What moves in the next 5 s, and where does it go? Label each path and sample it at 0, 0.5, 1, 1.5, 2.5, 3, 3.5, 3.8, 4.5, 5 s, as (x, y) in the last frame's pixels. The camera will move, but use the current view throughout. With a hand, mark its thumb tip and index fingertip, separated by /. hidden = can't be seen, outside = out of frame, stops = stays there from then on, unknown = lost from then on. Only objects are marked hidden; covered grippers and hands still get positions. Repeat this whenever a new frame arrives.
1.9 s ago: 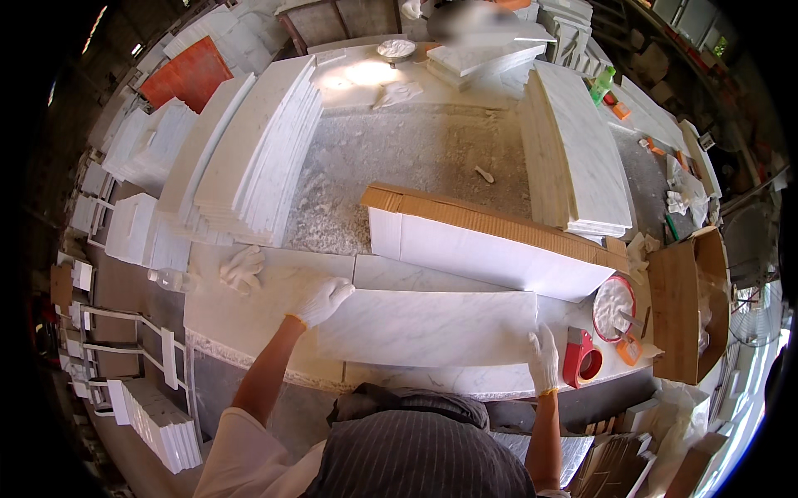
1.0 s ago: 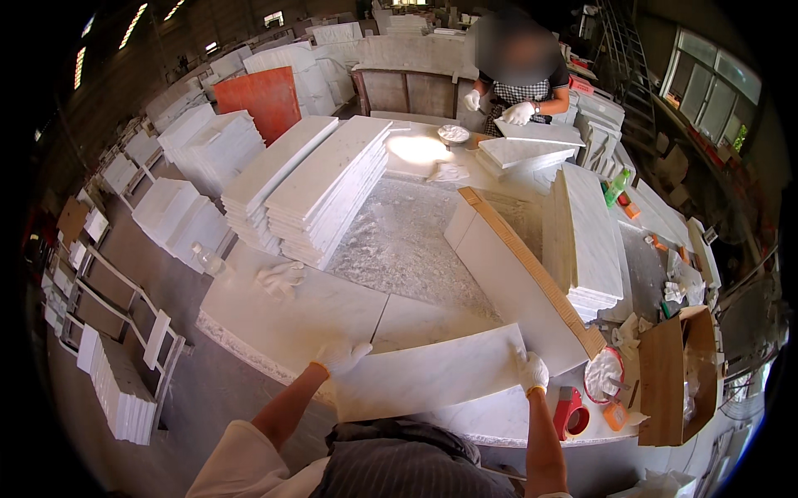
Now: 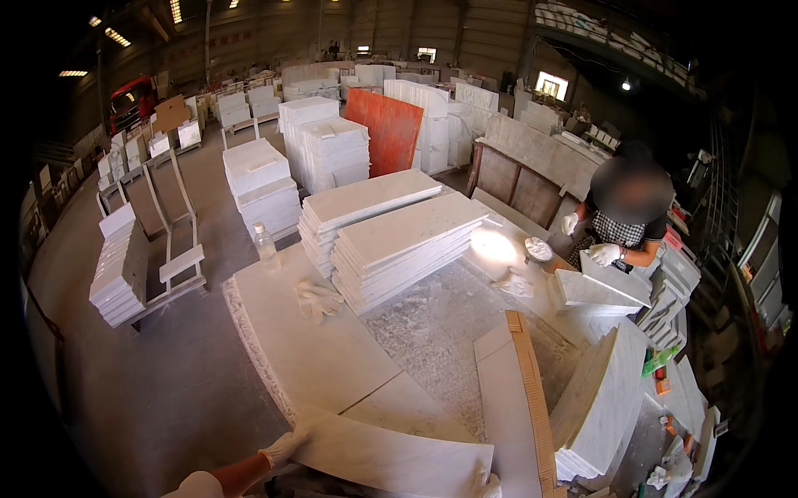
stack of white marble tiles: (393, 457) (394, 458) (390, 445) (382, 469) (407, 462) (417, 461) stops
left hand: (309, 431)/(312, 440) (310, 428)/(315, 439) (315, 410)/(316, 421) (338, 397)/(323, 408) (369, 379)/(372, 377) (372, 369)/(381, 361) (361, 359)/(379, 358) (361, 359)/(372, 373) stops
right hand: (477, 468)/(485, 468) (473, 473)/(483, 471) (474, 474)/(474, 474) outside outside outside outside outside outside outside

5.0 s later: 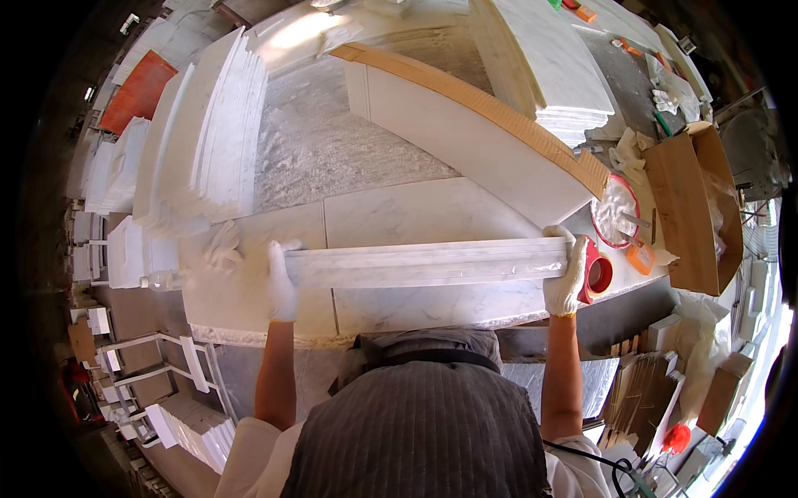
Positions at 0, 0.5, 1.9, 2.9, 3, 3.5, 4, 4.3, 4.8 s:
left hand: (272, 246)/(299, 246) (260, 251)/(292, 232) (271, 240)/(307, 230) (261, 249)/(292, 248) stops
right hand: (585, 242)/(554, 230) (562, 227)/(537, 220) (562, 232)/(538, 227) (559, 233)/(551, 242) (556, 234)/(551, 242) (583, 241)/(567, 237) (596, 188)/(600, 167) (586, 200)/(589, 174) (576, 210)/(585, 190)

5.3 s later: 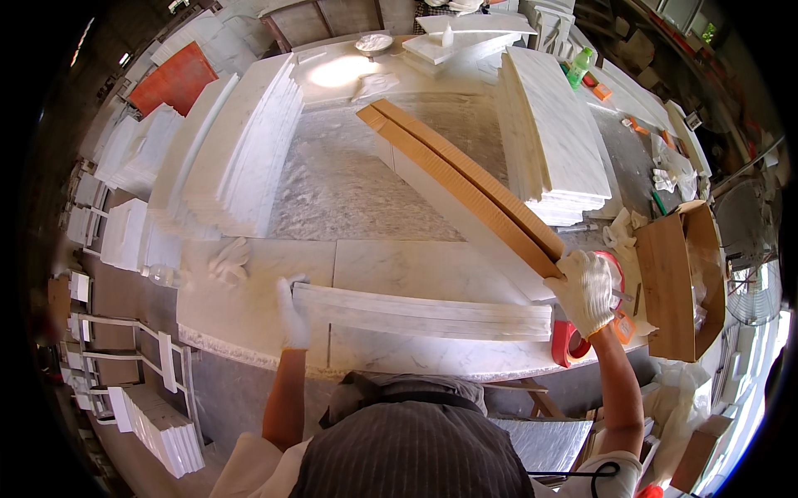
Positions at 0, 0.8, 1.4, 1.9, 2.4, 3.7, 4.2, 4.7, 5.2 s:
stack of white marble tiles: (421, 315) (415, 319) (413, 317) (413, 318) (404, 319) (403, 311) (420, 320) stops
long white cardboard box: (464, 197) (401, 168) (399, 169) (398, 177) (435, 142) (424, 307) (436, 320) (423, 333) (422, 316)
left hand: (279, 283)/(302, 279) (287, 284)/(307, 281) (292, 284)/(311, 282) (291, 284)/(314, 282) (283, 285)/(310, 277) (317, 297)/(313, 282) (309, 308)/(304, 292) (296, 314)/(290, 298) (300, 321)/(293, 304)
right hand: (553, 284)/(564, 272) (459, 264)/(461, 226) (464, 249)/(454, 218) (445, 272)/(444, 214) (561, 147)/(543, 144) (576, 294)/(559, 287) (573, 306)/(562, 296) (563, 313)/(554, 300) (585, 319)/(577, 300)

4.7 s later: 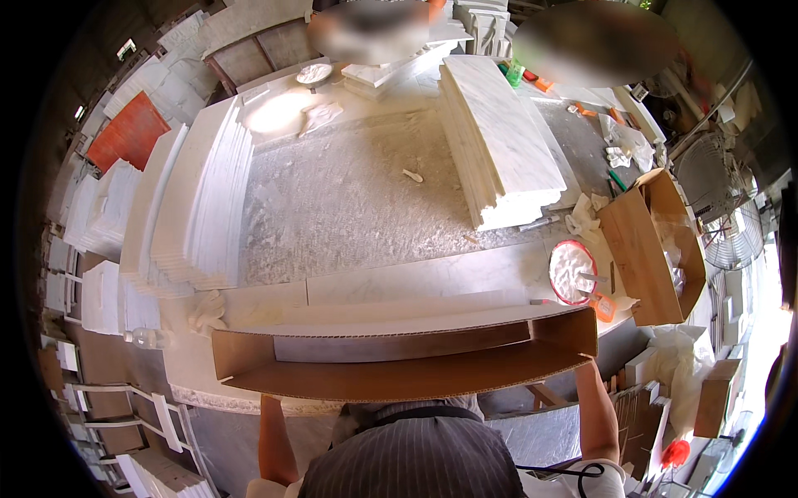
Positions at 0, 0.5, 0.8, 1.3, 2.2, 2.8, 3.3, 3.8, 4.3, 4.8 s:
long white cardboard box: (409, 352) (404, 336) (402, 338) (399, 338) (397, 341) (404, 340) (398, 340) (404, 339) (407, 343) (413, 338)
left hand: (282, 356)/(273, 341) (287, 361)/(277, 346) (289, 364)/(282, 351) (288, 356)/(286, 346) (265, 345)/(255, 324) (281, 343)/(268, 330) (277, 342)/(264, 330) (283, 341)/(279, 334) (351, 333)/(340, 326) (351, 332)/(342, 341)
right hand: (541, 309)/(529, 297) (564, 310)/(552, 293) (551, 317)/(544, 299) (543, 321)/(541, 294) (537, 323)/(538, 298) (535, 322)/(528, 306) (541, 321)/(535, 315) (512, 320)/(512, 305) (514, 320)/(512, 309) (501, 355)/(507, 317)

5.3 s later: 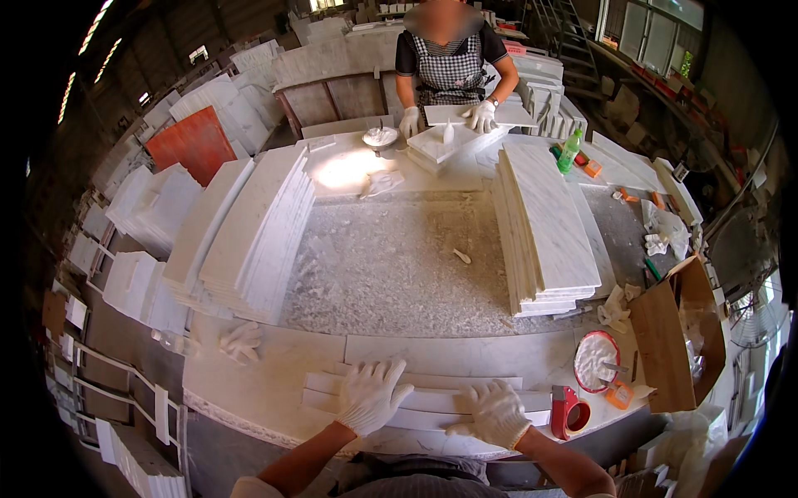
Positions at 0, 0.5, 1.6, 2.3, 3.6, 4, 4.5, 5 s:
left hand: (410, 385)/(401, 365) (406, 386)/(400, 368) (420, 429)/(427, 382) (423, 426)/(432, 377) (341, 379)/(305, 349) (377, 389)/(365, 356) (406, 428)/(415, 383) (405, 425)/(414, 378)
right hand: (448, 432)/(470, 392) (494, 436)/(505, 385) (497, 435)/(508, 385) (500, 431)/(509, 382) (545, 386)/(551, 369) (544, 384)/(547, 373) (545, 383)/(544, 372) (560, 418)/(587, 408)

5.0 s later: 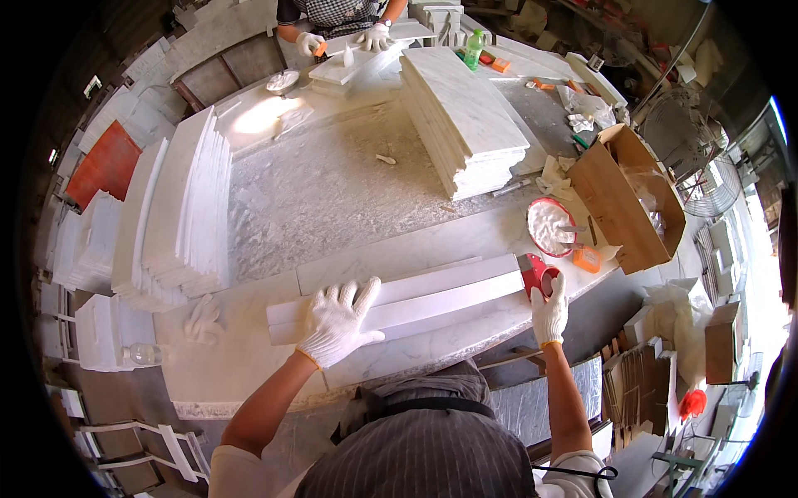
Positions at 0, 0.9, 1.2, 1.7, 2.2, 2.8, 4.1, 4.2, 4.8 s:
long white cardboard box: (401, 303) (394, 303) (391, 315) (384, 316) (349, 314) (349, 314) (362, 316) (365, 320) (387, 311)
red tape dispenser: (540, 278) (560, 241) (437, 283) (411, 299) (407, 307) (373, 311) (359, 310) (355, 310) (484, 282)
left hand: (381, 336)/(371, 280) (382, 339)/(368, 280) (381, 333)/(367, 283) (376, 326)/(359, 281) (369, 297)/(384, 303) (235, 325)/(246, 336) (306, 357)/(277, 298) (306, 354)/(279, 298) (374, 343)/(355, 292)
right hand: (535, 290)/(558, 275) (582, 261)/(561, 231) (465, 320)/(434, 278) (440, 324)/(416, 311) (432, 334)/(419, 319) (402, 331)/(396, 306) (383, 327)/(377, 302) (381, 326)/(375, 301) (510, 293)/(502, 271)

